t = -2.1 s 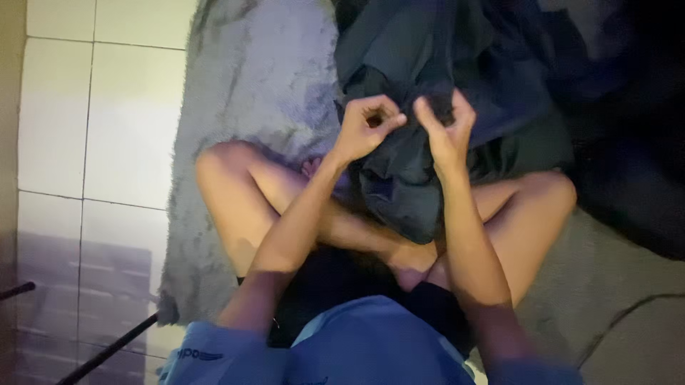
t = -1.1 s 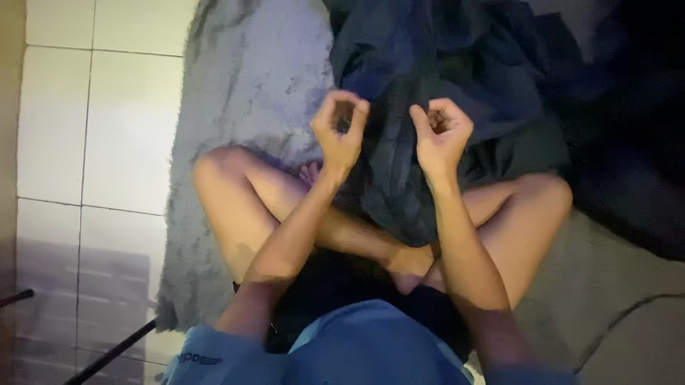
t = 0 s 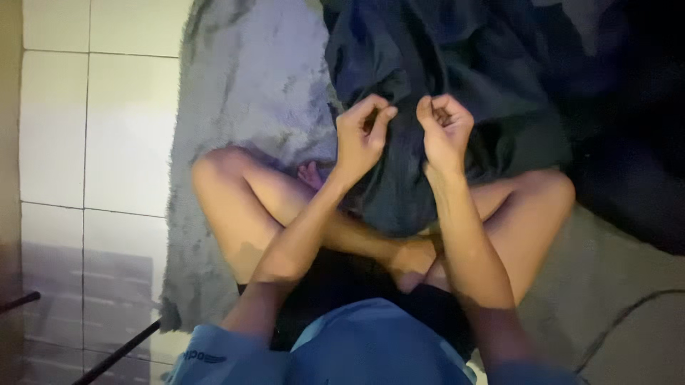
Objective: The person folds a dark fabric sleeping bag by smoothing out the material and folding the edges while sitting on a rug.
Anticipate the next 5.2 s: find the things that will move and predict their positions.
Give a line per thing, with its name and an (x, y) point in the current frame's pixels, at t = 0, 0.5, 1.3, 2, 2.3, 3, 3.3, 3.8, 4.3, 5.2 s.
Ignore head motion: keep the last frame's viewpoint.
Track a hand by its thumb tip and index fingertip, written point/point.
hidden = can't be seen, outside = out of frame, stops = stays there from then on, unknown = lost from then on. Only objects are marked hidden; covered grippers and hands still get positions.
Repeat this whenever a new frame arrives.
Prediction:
dark fabric sleeping bag: (433, 96) (436, 89) (438, 88) (438, 86) (436, 84) (438, 79) (435, 65) (432, 71) (430, 75) (429, 81)
left hand: (393, 103)/(388, 119) (397, 67)/(400, 64) (415, 111)/(394, 121) (398, 92)/(394, 106) (382, 67)/(386, 82) (392, 94)/(371, 116) (392, 40)/(369, 74) (389, 82)/(384, 99) (396, 106)/(383, 125) (407, 118)/(393, 104)
right hand: (423, 94)/(422, 112) (410, 99)/(425, 113) (439, 69)/(436, 75) (435, 82)/(443, 87) (437, 78)/(449, 65) (449, 26)/(454, 58) outside (399, 98)/(413, 86) (420, 76)/(416, 87) (440, 70)/(446, 70)

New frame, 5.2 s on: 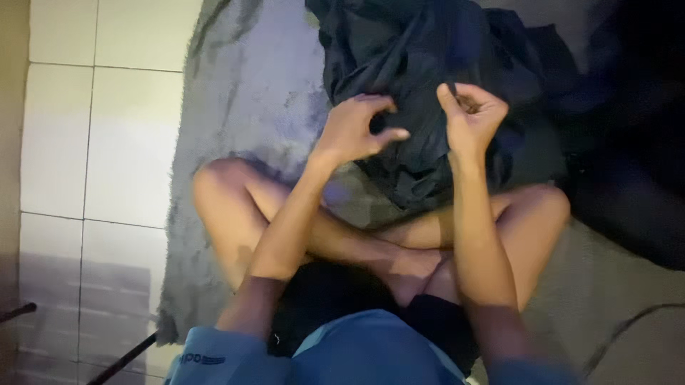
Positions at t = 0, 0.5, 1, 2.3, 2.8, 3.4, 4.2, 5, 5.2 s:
dark fabric sleeping bag: (428, 96) (429, 101) (379, 79) (363, 87) (360, 83) (362, 81) stops
left hand: (407, 133)/(393, 119) outside/(386, 24) outside (360, 73)/(386, 68) (394, 107)/(382, 101) (400, 87)/(386, 56) (415, 130)/(405, 104) (400, 94)/(400, 94) (387, 93)/(395, 83)
right hand: (439, 86)/(445, 86) (414, 52)/(434, 20) outside (389, 108)/(403, 95) (426, 87)/(439, 79) (440, 78)/(432, 83) (452, 70)/(472, 66) (419, 90)/(453, 60) (420, 85)/(440, 52)

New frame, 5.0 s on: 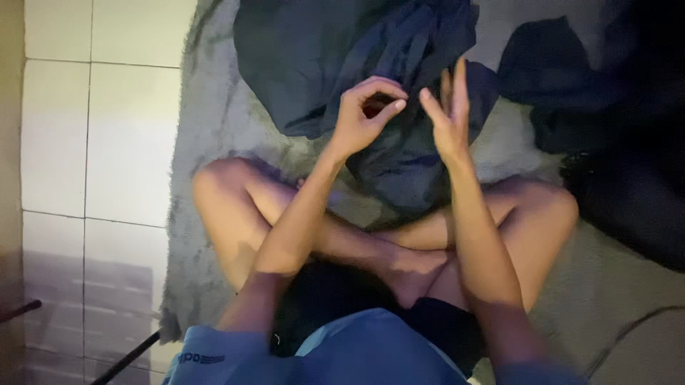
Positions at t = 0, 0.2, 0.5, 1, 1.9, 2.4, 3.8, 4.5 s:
left hand: (405, 100)/(405, 99) (391, 98)/(400, 87) (399, 138)/(393, 110) (405, 96)/(394, 101) (373, 79)/(376, 84) (410, 96)/(407, 105) (391, 82)/(392, 90) (413, 109)/(407, 129)
right hand: (425, 92)/(460, 60) (425, 87)/(447, 53) (417, 91)/(444, 64) (392, 132)/(407, 86) (460, 92)/(467, 99) (431, 96)/(438, 111) (428, 89)/(429, 83) (428, 101)/(439, 98)

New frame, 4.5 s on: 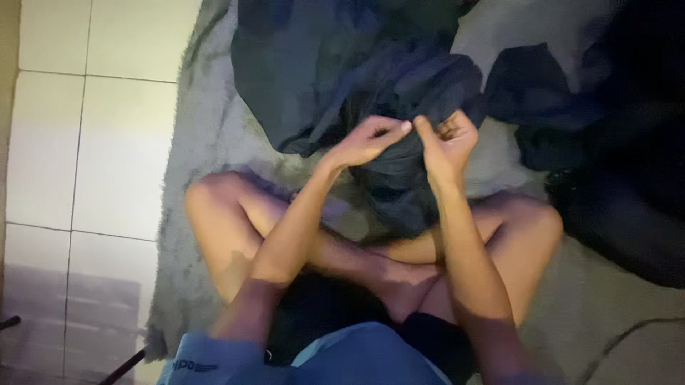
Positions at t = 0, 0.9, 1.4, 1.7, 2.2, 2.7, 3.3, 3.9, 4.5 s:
left hand: (405, 126)/(400, 145) (413, 126)/(408, 124) (377, 114)/(386, 120) (384, 105)/(392, 115) (422, 131)/(411, 134) (402, 114)/(401, 126) (388, 107)/(401, 114) (407, 118)/(395, 110) (388, 102)/(387, 104)
right hand: (420, 118)/(431, 116) (438, 106)/(426, 121) (404, 126)/(416, 129) (429, 115)/(428, 113) (440, 105)/(445, 100) (423, 122)/(420, 129) (415, 122)/(422, 124) (426, 121)/(445, 122) (397, 132)/(414, 123)

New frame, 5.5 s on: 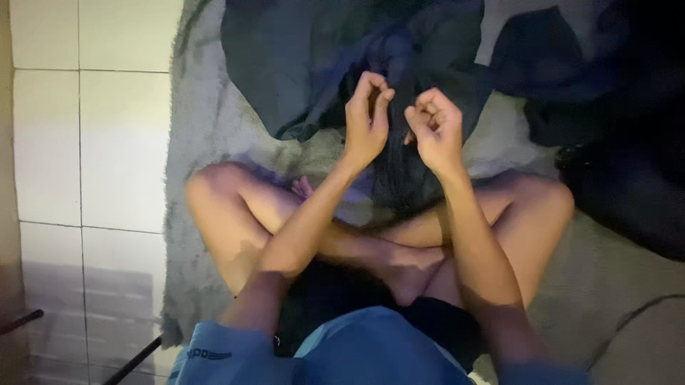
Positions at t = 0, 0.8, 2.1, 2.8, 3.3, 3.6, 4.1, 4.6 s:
left hand: (387, 87)/(389, 95) (407, 95)/(399, 112) (395, 95)/(395, 91) (394, 88)/(388, 97) (374, 80)/(382, 102) (435, 138)/(405, 111) (316, 63)/(316, 56) (319, 70)/(337, 84)
right hand: (409, 107)/(414, 112) (427, 87)/(435, 100) (417, 106)/(429, 104) (424, 87)/(440, 86) (403, 109)/(414, 106) (438, 90)/(444, 98) (478, 80)/(476, 82) (465, 74)/(461, 86)

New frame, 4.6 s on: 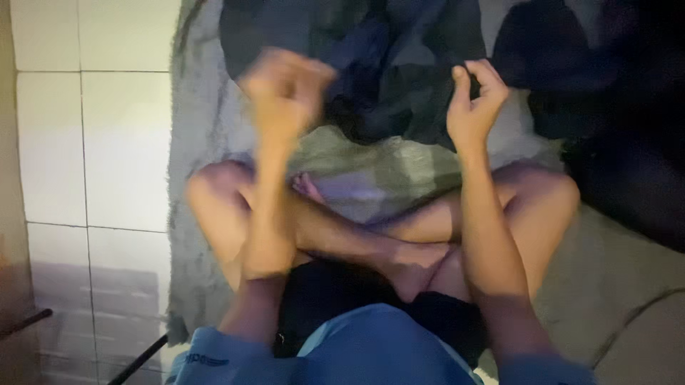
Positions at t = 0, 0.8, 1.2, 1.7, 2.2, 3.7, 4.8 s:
dark fabric sleeping bag: (355, 64) (350, 65) (350, 65) (350, 63) (352, 62) (350, 57) (356, 43)
left hand: (310, 64)/(329, 77) (418, 92)/(403, 42) (389, 77)/(384, 98) (381, 72)/(389, 76) (403, 96)/(402, 95) (404, 107)/(387, 93) (393, 94)/(392, 100)
right hand: (459, 65)/(455, 77) (456, 67)/(453, 67) (467, 66)/(457, 69) (397, 102)/(410, 94) (435, 73)/(442, 74) (411, 100)/(420, 85) (391, 105)/(407, 113)

